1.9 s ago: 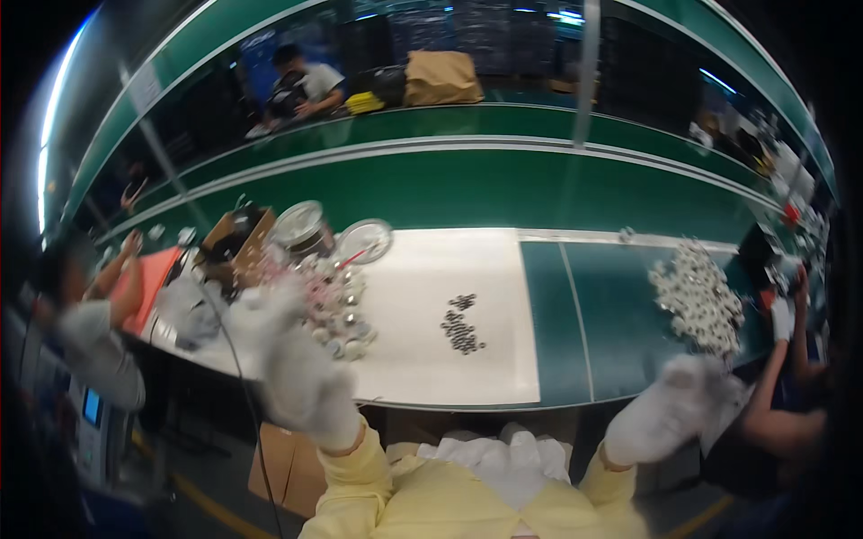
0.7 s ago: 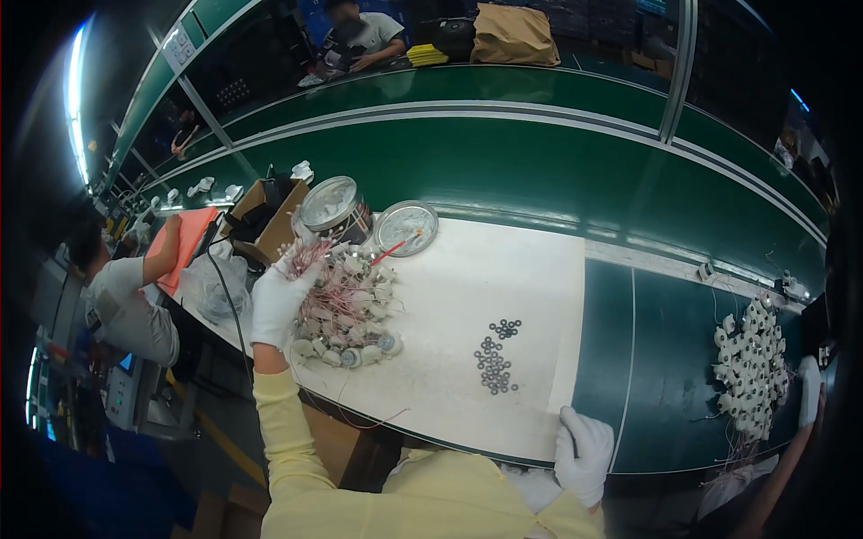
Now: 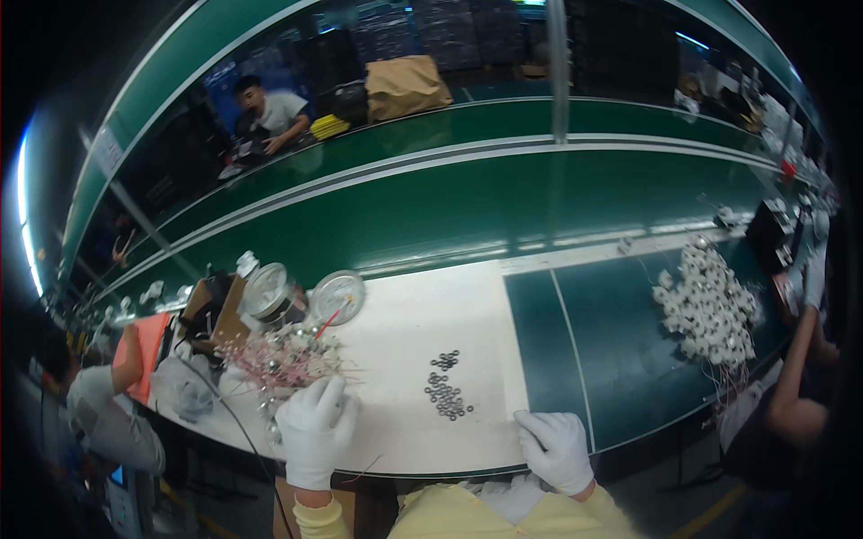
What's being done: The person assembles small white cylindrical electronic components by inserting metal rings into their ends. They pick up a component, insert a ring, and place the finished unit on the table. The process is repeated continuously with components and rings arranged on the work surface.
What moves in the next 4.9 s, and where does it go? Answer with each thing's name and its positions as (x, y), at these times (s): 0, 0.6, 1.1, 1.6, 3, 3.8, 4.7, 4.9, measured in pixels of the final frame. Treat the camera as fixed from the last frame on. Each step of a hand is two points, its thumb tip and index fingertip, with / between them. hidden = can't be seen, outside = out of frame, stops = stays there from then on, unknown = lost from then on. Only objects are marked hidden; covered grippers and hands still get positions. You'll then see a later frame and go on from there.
white cylindrical component with wire: hidden hidden hidden (389, 469) (587, 435) (571, 430) (563, 412) (554, 411)
left hand: (345, 406)/(342, 386) (351, 416)/(339, 392) (339, 404)/(322, 383) (371, 447)/(359, 414) (331, 346)/(321, 334) (332, 338)/(333, 320) (235, 411)/(233, 363) (308, 398)/(311, 377)
right hand: (523, 435)/(520, 417) (511, 431)/(513, 411) (501, 419)/(501, 389) (393, 483)/(373, 434) (602, 420)/(578, 416) (574, 423)/(568, 405) (564, 412)/(570, 390) (552, 415)/(553, 399)

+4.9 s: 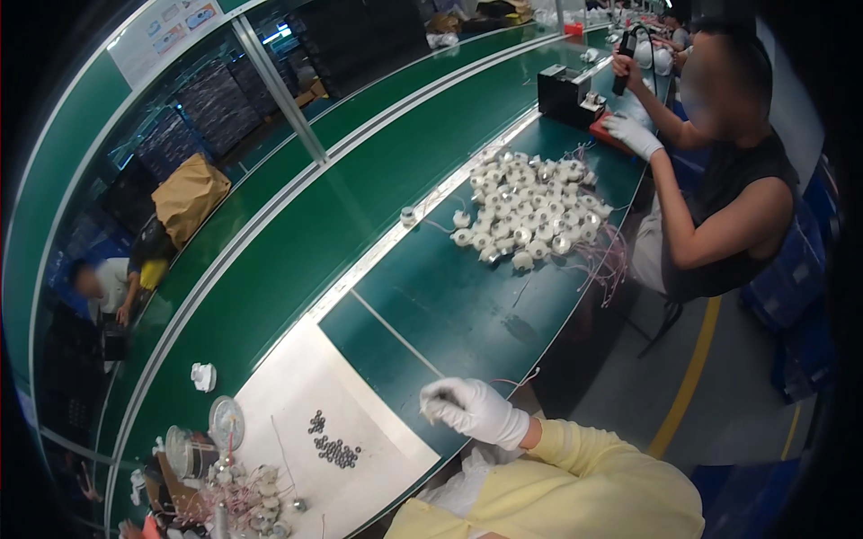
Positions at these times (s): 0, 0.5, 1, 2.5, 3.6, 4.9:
white cylindrical component with wire: (433, 407) (436, 390) (416, 374) (397, 389) (398, 389) (393, 424)
white cylindrical component with wire: (298, 505) (299, 499) (301, 492) hidden (290, 485) hidden
left hand: (238, 515)/(233, 499) (308, 492)/(301, 485) (334, 501)/(309, 485) (443, 342)/(388, 278) (324, 501)/(301, 492) (271, 521)/(256, 514)
right hand: (426, 415)/(422, 400) (426, 405)/(432, 384) (408, 390)/(407, 367) (429, 354)/(392, 287) (396, 398)/(399, 383) (383, 439)/(392, 425)

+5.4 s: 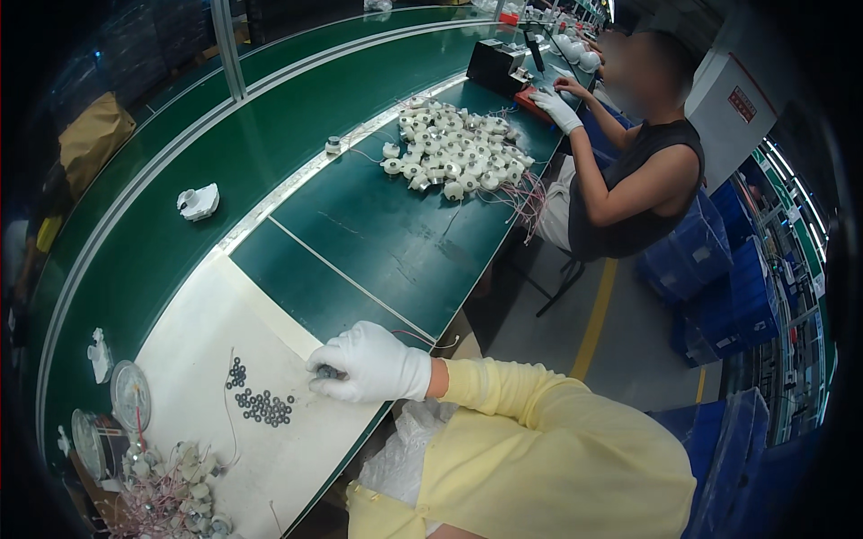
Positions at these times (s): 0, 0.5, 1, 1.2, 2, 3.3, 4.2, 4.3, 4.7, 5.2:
white cylindrical component with wire: (326, 372) (325, 382) (325, 395) (325, 397) (328, 390) (331, 390) (307, 396) (306, 395) (304, 391) (331, 399)
left hand: outside (220, 493)/(219, 488) (221, 491)/(222, 490) (219, 491)/(220, 491) (221, 500)/(220, 501) (222, 512)/(232, 512) (236, 492)/(240, 493) (238, 490)/(242, 493) (242, 486)/(245, 491) (246, 497)/(251, 498)
right hand: (317, 386)/(321, 371) (316, 394)/(318, 377) (318, 410)/(322, 391) (316, 409)/(322, 391) (325, 402)/(323, 384) (329, 406)/(323, 386) (320, 392)/(309, 377) (317, 388)/(306, 374) (310, 393)/(307, 380) (338, 403)/(347, 390)

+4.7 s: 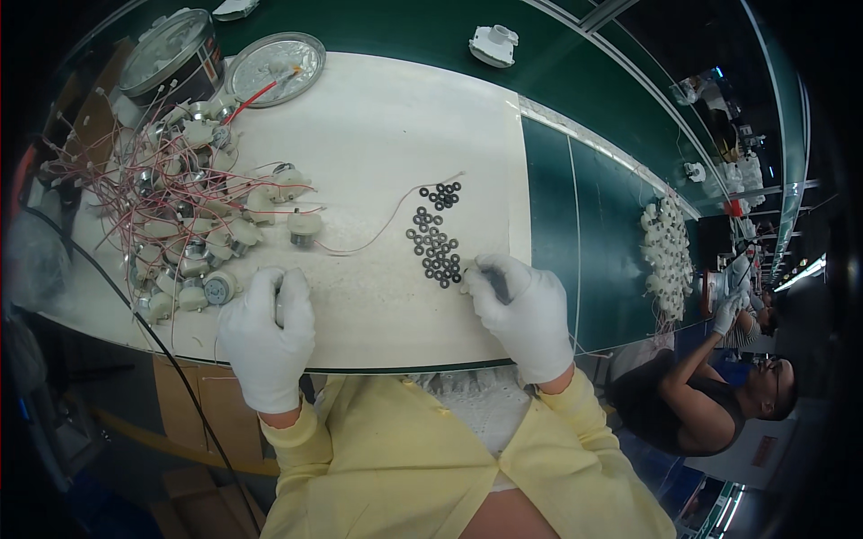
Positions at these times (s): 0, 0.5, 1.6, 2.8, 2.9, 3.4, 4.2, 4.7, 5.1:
white cylindrical component with wire: (483, 279) (485, 313) (480, 288) hidden hidden hidden (572, 202) stops
white cylindrical component with wire: hidden hidden hidden hidden hidden hidden (458, 343) (601, 325) (585, 322)
left hand: (294, 275)/(287, 280) (271, 281)/(268, 286) (257, 256)/(253, 259) (237, 266)/(227, 255) (258, 262)/(255, 265) (265, 246)/(255, 238) (457, 312)/(452, 292) (380, 330)/(402, 287) (270, 150)/(272, 105)
right hand: (466, 279)/(478, 269) (477, 312)/(491, 311) (476, 285)/(494, 291) (482, 275)/(541, 198) (474, 278)/(521, 206) (519, 175)/(549, 144) (494, 357)/(511, 306) (619, 327)/(572, 298) (611, 318)/(547, 306)

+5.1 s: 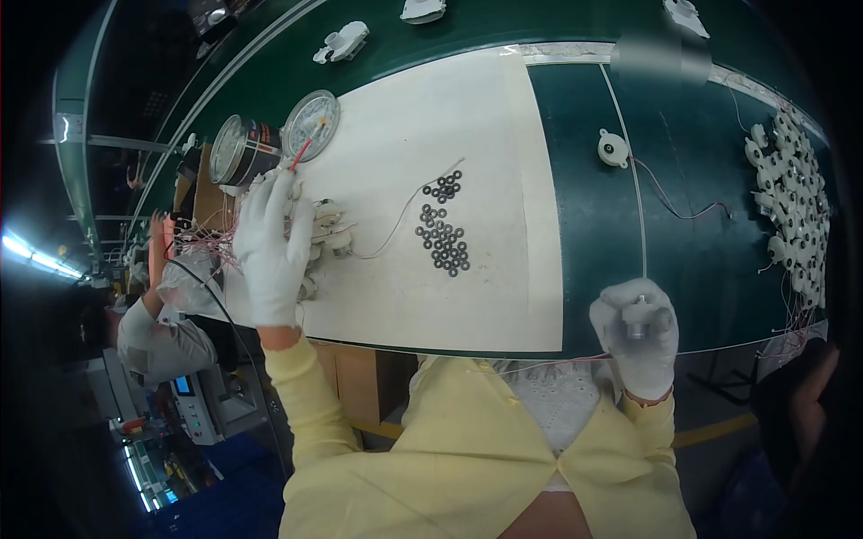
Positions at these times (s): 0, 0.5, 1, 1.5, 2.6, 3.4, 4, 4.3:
white cylindrical component with wire: (638, 317) (635, 321) (628, 322) (626, 322) (626, 322) (584, 307) (575, 224) (545, 217)
red-handled brush: (302, 151) (302, 139) (284, 130) (281, 114) (287, 144) stops
left hand: (298, 200)/(287, 172) (296, 156)/(285, 153) (269, 136)/(265, 131) (262, 122)/(265, 108) (304, 167)/(296, 170) (371, 247)/(356, 220) (285, 343)/(255, 316) (312, 369)/(289, 329)
right hand: (667, 314)/(598, 292) (659, 317)/(591, 293) (649, 317)/(585, 293) (645, 314)/(582, 292) (640, 313)/(584, 292) (570, 307)/(563, 288) (557, 204)/(576, 217) (527, 193)/(535, 172)

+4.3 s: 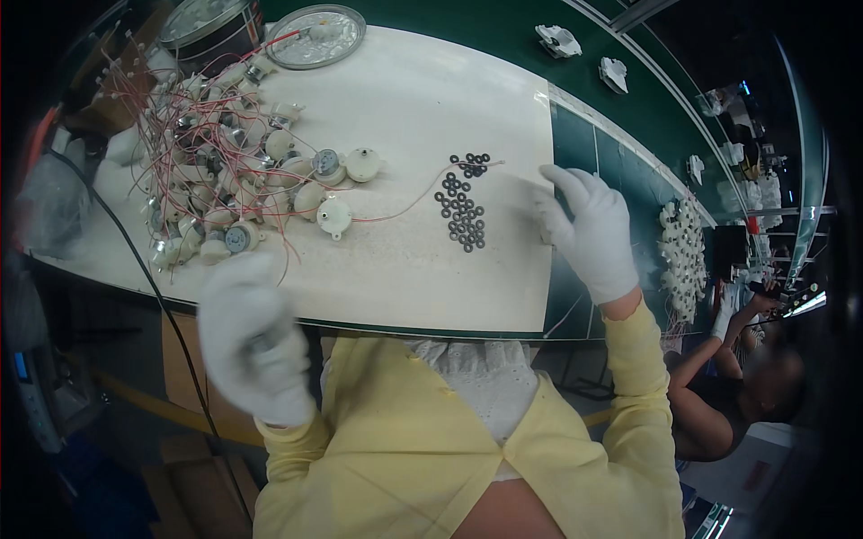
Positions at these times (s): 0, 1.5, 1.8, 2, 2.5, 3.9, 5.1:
white cylindrical component with wire: (546, 220) hidden hidden hidden hidden (512, 207) (551, 278)
white cylindrical component with wire: hidden (388, 258) (388, 258) (389, 256) hidden (399, 310) (380, 313)
pile of dark metal rings: (462, 205) (463, 210) (468, 230) (466, 227) stops
left hand: (302, 358)/(268, 287) (397, 272)/(396, 243) (397, 264)/(394, 241) (401, 261)/(395, 240) (403, 277)/(406, 258) (429, 296)/(415, 255) (395, 302)/(399, 257)
right hand: (540, 197)/(547, 183) (463, 142)/(423, 176) (462, 165)/(428, 205) (455, 177)/(417, 201) (541, 250)/(546, 226) (514, 207)/(510, 194) (548, 267)/(564, 275)

